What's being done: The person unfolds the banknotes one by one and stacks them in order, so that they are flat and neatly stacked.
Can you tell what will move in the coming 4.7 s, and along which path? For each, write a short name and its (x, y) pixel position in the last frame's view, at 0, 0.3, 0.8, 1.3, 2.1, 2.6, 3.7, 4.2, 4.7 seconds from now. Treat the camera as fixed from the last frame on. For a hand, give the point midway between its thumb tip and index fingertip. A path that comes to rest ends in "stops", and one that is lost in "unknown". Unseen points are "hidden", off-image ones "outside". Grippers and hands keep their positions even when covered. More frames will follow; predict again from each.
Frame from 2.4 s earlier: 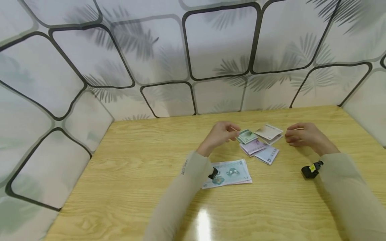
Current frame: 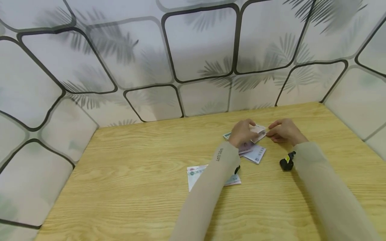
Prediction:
tan 20 banknote: (258, 133) (258, 134) (255, 130) (252, 127) (247, 126) (242, 127) (231, 132) (227, 135) (224, 138)
left hand: (256, 130) (253, 121) (244, 119) (237, 120) (227, 121) (220, 124) (208, 131) (203, 134) (199, 137)
right hand: (266, 131) (266, 131) (266, 124) (265, 122) (265, 122) (262, 123) (254, 128) (249, 131) (246, 134)

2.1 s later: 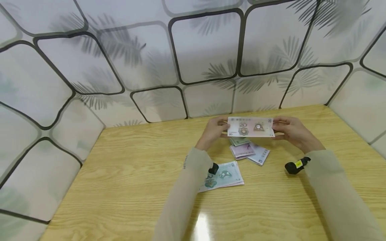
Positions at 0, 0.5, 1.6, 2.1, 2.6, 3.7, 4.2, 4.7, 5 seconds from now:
tan 20 banknote: (250, 127) (246, 129) (232, 134) (227, 138) (222, 141) (216, 151) (214, 155) (212, 162) (212, 165)
left hand: (230, 123) (224, 125) (212, 131) (207, 135) (203, 138) (197, 149) (195, 152) (194, 156) (195, 159)
right hand: (269, 124) (266, 124) (257, 130) (252, 132) (249, 135) (244, 144) (241, 146) (239, 152) (236, 154)

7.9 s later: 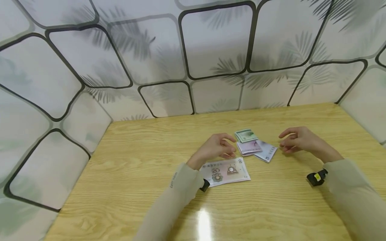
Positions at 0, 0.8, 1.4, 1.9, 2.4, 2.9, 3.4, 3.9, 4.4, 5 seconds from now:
blue 10 banknote: (267, 152) (267, 152) (270, 149) (270, 144) (275, 139) (274, 145) (270, 142) (256, 144) (253, 143) (248, 135)
left hand: (235, 146) (259, 157) (257, 154) (258, 151) (254, 142) (255, 144) (251, 143) (245, 137) (248, 140) (232, 131)
right hand: (280, 141) (277, 141) (273, 145) (271, 141) (276, 135) (272, 139) (266, 135) (260, 135) (253, 134) (258, 131)

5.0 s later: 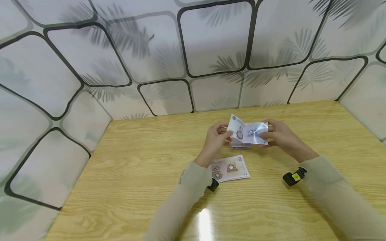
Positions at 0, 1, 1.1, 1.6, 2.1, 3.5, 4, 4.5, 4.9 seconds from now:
blue 10 banknote: (246, 132) (238, 134) (237, 134) (235, 137) (231, 139) (227, 146) (223, 150) (221, 152) (222, 154)
left hand: (232, 129) (216, 132) (215, 133) (212, 137) (208, 139) (204, 148) (199, 150) stops
right hand: (258, 129) (258, 131) (257, 131) (255, 132) (252, 135) (248, 140) (244, 145) (243, 146) (243, 148)

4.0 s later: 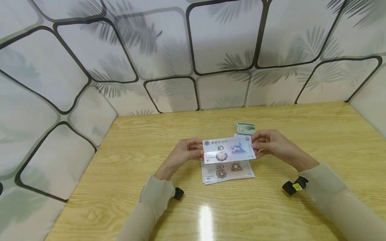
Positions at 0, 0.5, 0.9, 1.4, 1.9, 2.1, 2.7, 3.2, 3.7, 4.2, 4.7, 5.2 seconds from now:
blue 10 banknote: (229, 149) (227, 152) (227, 153) (228, 158) (228, 163) (228, 165) (226, 167) (228, 166) stops
left hand: (205, 149) (203, 151) (203, 151) (206, 154) (206, 156) (205, 158) (212, 167) (213, 170) (213, 152) (213, 138) (218, 134) (221, 134)
right hand: (250, 145) (249, 146) (248, 148) (249, 151) (247, 155) (247, 157) (241, 159) (242, 169) (250, 151) (261, 138) (261, 137) (258, 136)

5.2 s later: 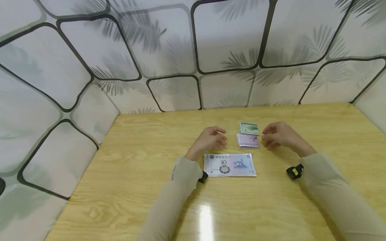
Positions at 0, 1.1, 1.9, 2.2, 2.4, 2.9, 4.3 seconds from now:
left hand: (224, 134) (232, 135) (236, 136) (238, 139) (238, 138) (237, 134) (228, 128)
right hand: (262, 136) (258, 136) (255, 137) (253, 137) (254, 137) (256, 130) (255, 132)

